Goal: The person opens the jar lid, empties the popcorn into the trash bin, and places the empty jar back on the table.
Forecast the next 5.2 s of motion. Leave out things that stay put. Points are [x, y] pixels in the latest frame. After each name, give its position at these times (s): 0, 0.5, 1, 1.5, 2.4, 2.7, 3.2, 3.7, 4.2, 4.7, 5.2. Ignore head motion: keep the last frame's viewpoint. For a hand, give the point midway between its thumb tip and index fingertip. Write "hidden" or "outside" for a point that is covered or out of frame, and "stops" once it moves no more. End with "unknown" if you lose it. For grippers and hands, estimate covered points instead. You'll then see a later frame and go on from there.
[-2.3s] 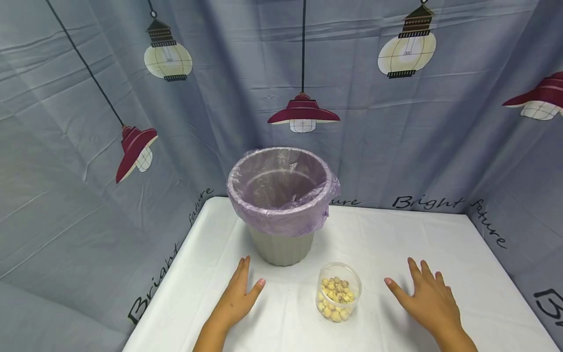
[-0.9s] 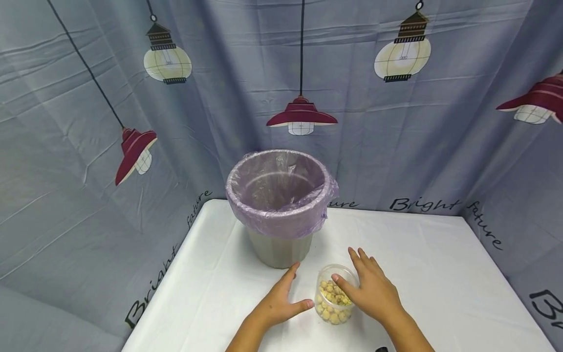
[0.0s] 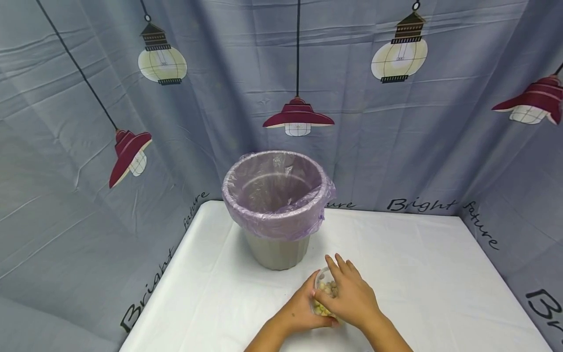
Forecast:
clear plastic jar: [327, 298] [329, 298] [327, 298] [328, 294] [311, 317] [310, 308] [315, 299] [311, 314] [311, 313] [313, 303] hidden
clear plastic jar lid: [332, 286] [332, 286] [332, 286] [337, 282] [333, 304] [331, 299] [336, 295] [335, 307] [340, 306] [394, 296] [399, 305]
yellow popcorn: [324, 300] [325, 295] [325, 293] [323, 299] [305, 324] [305, 314] [314, 305] [306, 318] [304, 318] [305, 309] hidden
left hand: [338, 293] [340, 294] [340, 295] [342, 290] [332, 310] [331, 302] [334, 300] [330, 307] [330, 304] [325, 297] unknown
right hand: [325, 273] [325, 280] [327, 281] [331, 273] [327, 302] [330, 288] [333, 285] [334, 304] [338, 301] [383, 285] [398, 303]

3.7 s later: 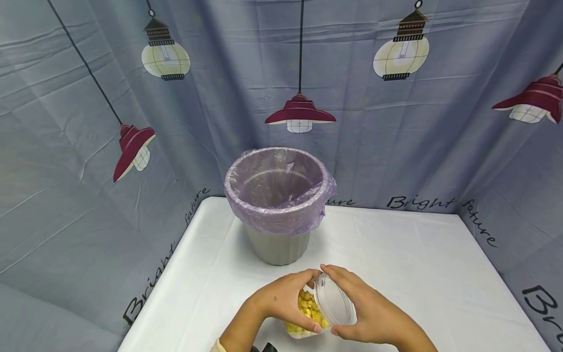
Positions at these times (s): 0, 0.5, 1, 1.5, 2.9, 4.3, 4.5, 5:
clear plastic jar: [311, 308] [311, 307] [313, 298] hidden [294, 296] [202, 214] [205, 201] [231, 178]
clear plastic jar lid: [335, 300] [341, 300] [393, 291] [398, 300] [395, 306] hidden hidden hidden
yellow popcorn: [306, 312] [305, 312] [305, 303] hidden [287, 301] [201, 223] [205, 210] [225, 184]
left hand: [330, 302] [330, 298] [325, 291] unknown
right hand: [334, 298] [339, 296] [383, 281] [397, 299] [316, 179] [320, 181] stops

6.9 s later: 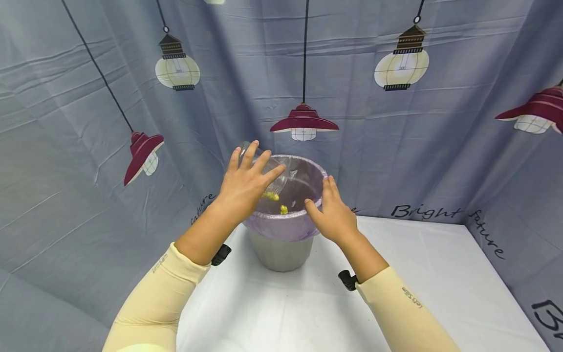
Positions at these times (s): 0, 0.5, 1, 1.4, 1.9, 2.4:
clear plastic jar: [266, 170] [266, 172] [214, 172] [196, 217] [240, 275] [309, 308]
yellow popcorn: [278, 202] [251, 193] [223, 182] [216, 232] [259, 288] [325, 329]
left hand: [275, 181] [276, 179] [220, 171] [195, 209] [241, 266] [314, 302]

